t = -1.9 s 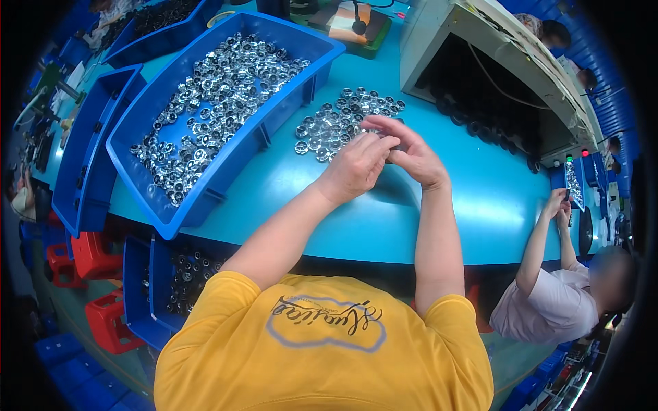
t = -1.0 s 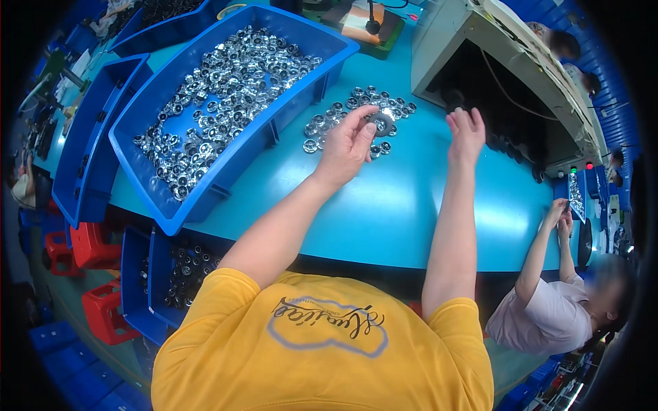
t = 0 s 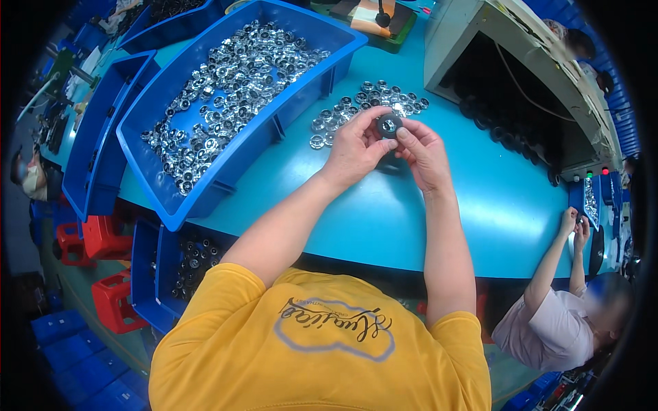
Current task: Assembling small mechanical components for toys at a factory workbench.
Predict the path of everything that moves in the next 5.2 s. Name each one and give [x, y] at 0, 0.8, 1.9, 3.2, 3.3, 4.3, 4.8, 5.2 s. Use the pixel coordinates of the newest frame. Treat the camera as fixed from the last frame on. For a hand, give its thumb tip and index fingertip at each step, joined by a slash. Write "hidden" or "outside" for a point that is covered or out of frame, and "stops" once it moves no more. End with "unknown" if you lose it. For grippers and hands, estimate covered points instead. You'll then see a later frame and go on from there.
black rubber toy tire: [390, 125] [376, 116] [368, 119] [368, 119] [368, 119] [377, 121] stops
left hand: [394, 145]/[389, 112] [355, 106]/[393, 115] [350, 103]/[381, 101] [350, 112]/[374, 105] [350, 112]/[374, 105] [390, 133]/[378, 107] [391, 137]/[379, 108] [368, 113]/[389, 111]
right hand: [400, 131]/[394, 122] [405, 135]/[412, 123] [402, 129]/[410, 115] [398, 134]/[405, 115] [398, 134]/[405, 115] [401, 132]/[408, 119] [396, 134]/[401, 121] [395, 136]/[403, 121]

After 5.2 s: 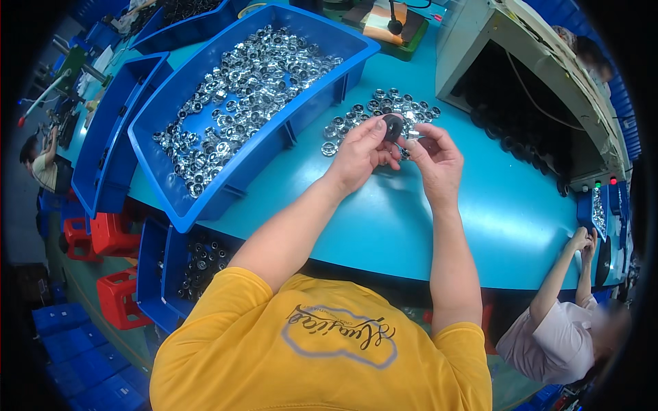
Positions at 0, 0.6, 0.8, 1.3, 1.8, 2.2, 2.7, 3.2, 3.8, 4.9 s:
black rubber toy tire: [392, 127] [396, 137] [393, 137] [387, 136] [383, 137] [395, 131] [400, 140] [398, 136] [398, 143] [397, 144]
chrome wheel hub: [410, 134] [401, 139] [395, 138] [389, 137] [393, 134] [396, 132] [401, 139] [399, 137] [402, 143] hidden
left hand: [380, 121]/[401, 119] [401, 139]/[409, 136] [399, 137]/[403, 128] [390, 136]/[395, 129] [389, 134]/[393, 129] [392, 132]/[402, 118] [400, 151]/[408, 126] [400, 154]/[406, 124] [396, 156]/[409, 134] [399, 153]/[409, 126]
right hand: [406, 145]/[414, 130] [399, 150]/[408, 136] [396, 152]/[403, 130] [392, 151]/[395, 136] [388, 153]/[392, 137] [402, 143]/[402, 128] [408, 141]/[405, 135] stops

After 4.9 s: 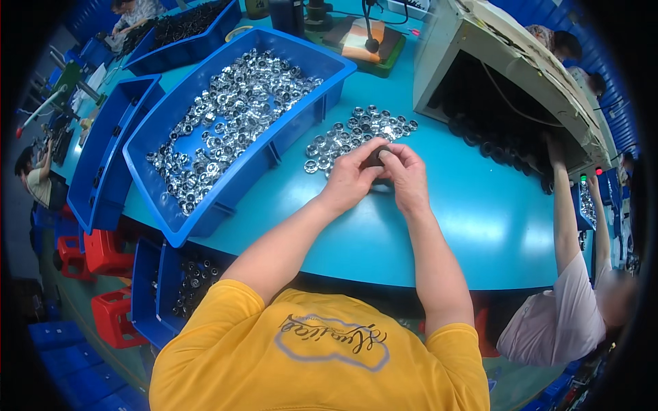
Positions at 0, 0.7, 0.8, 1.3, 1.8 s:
black rubber toy tire: [375, 158] [362, 155] [359, 160] hidden hidden
left hand: [377, 167]/[386, 141] [367, 152]/[370, 146] [362, 159]/[366, 154] [202, 281]/[205, 283] [205, 296]/[201, 291]
right hand: [384, 153]/[382, 148] [392, 150]/[387, 145] [408, 142]/[403, 139] [469, 135]/[473, 128] [465, 128]/[474, 117]

